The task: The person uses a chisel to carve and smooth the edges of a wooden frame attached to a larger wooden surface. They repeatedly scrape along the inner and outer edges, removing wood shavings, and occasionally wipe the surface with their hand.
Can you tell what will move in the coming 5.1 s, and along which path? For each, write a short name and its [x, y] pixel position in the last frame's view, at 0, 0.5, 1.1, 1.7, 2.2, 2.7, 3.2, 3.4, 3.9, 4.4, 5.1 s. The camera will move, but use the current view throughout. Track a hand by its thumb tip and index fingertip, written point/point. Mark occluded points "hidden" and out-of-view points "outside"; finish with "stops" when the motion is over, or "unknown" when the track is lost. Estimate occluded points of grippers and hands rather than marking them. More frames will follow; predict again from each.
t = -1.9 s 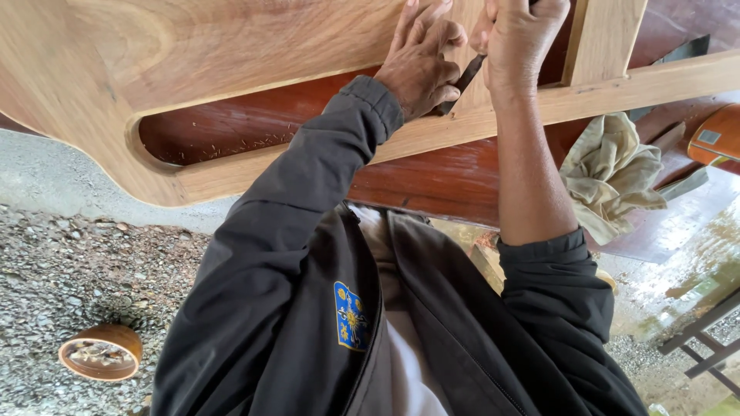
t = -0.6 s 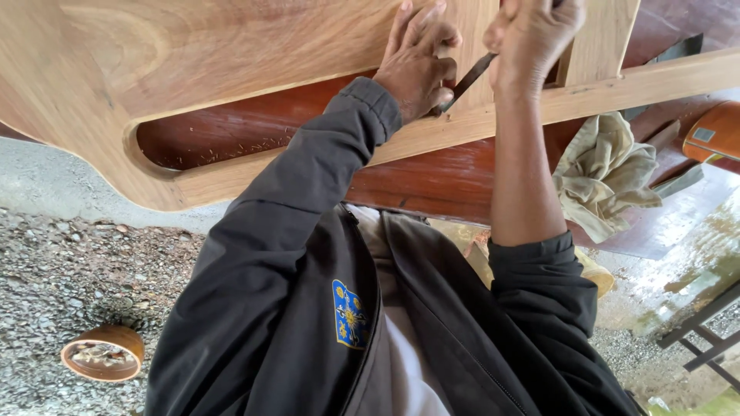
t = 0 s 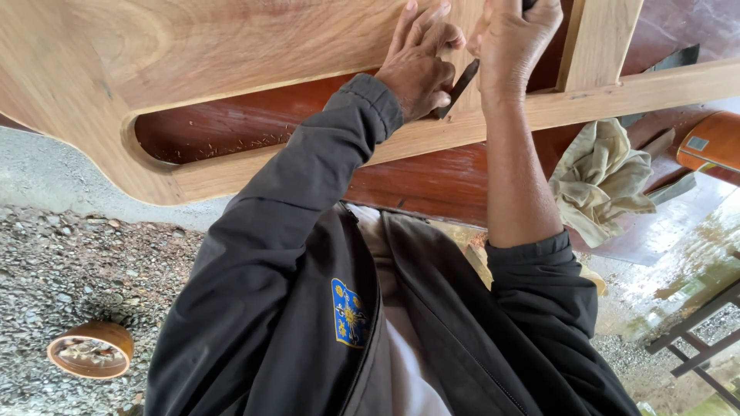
chisel with dark blue handle: [483, 53] [513, 65] [509, 53] [495, 50] [524, 67] [509, 52] [482, 54] [476, 56] [467, 58] stops
left hand: [443, 96]/[441, 94] [446, 90]/[436, 94] [419, 138]/[420, 117] [418, 138]/[420, 117] [397, 131]/[417, 101] [424, 152]/[432, 142] [418, 153]/[420, 141] [425, 114]/[434, 97] [442, 94]/[440, 99] stops
right hand: outside/[521, 15] [544, 8]/[535, 26] outside/[531, 12] outside [562, 16]/[546, 42] outside/[538, 14] outside/[508, 1] outside/[492, 19] outside/[482, 17] outside/[481, 28] outside/[485, 26]

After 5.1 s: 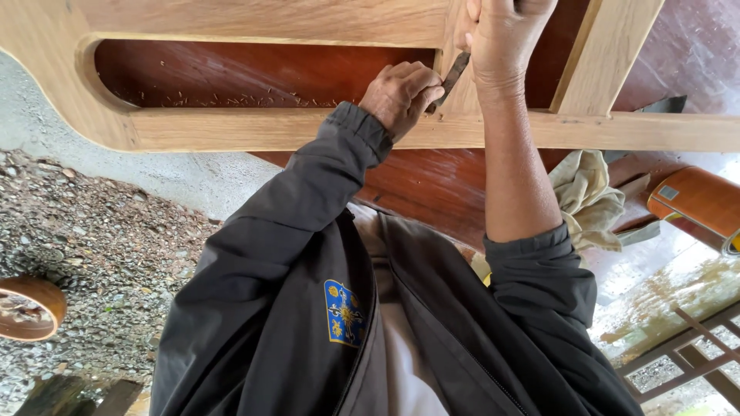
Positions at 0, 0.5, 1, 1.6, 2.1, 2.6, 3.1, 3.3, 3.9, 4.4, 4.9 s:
chisel with dark blue handle: [471, 51] [472, 48] [477, 52] [505, 61] [551, 92] [538, 175] [527, 192] [540, 202] [510, 184] stops
left hand: [438, 87]/[434, 90] [437, 84]/[434, 92] [438, 90]/[435, 94] [437, 100]/[434, 95] [416, 94]/[423, 81] [430, 114]/[430, 106] [433, 116]/[430, 116] [432, 125]/[435, 124] [431, 123]/[424, 116] [352, 80]/[335, 76] [432, 219]/[429, 205]
right hand: outside/[494, 14] outside/[495, 10] outside/[502, 21] outside/[541, 15] [601, 54]/[587, 73] [548, 149]/[547, 150] [522, 181]/[542, 171] [551, 182]/[558, 175] [528, 172]/[542, 177] [541, 204]/[552, 204] [577, 211]/[573, 206]

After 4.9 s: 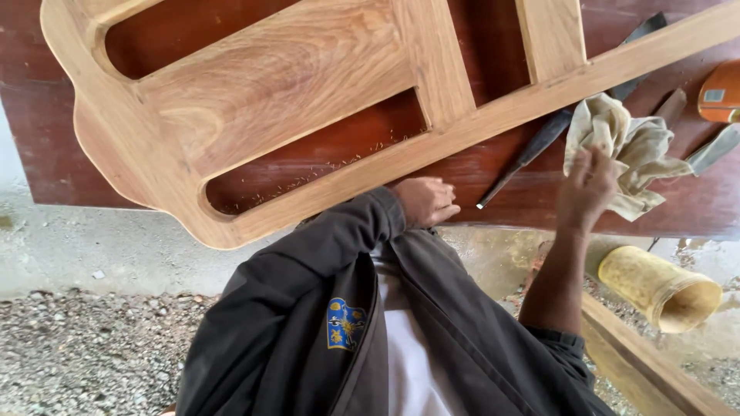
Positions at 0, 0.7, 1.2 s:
crumpled beige cloth: [622, 153] [616, 151] [602, 156]
left hand: [458, 211]/[454, 203] [379, 191]/[383, 153] [355, 203]/[349, 168]
right hand: [587, 153]/[583, 151] [692, 142]/[689, 132] [674, 123]/[703, 116]

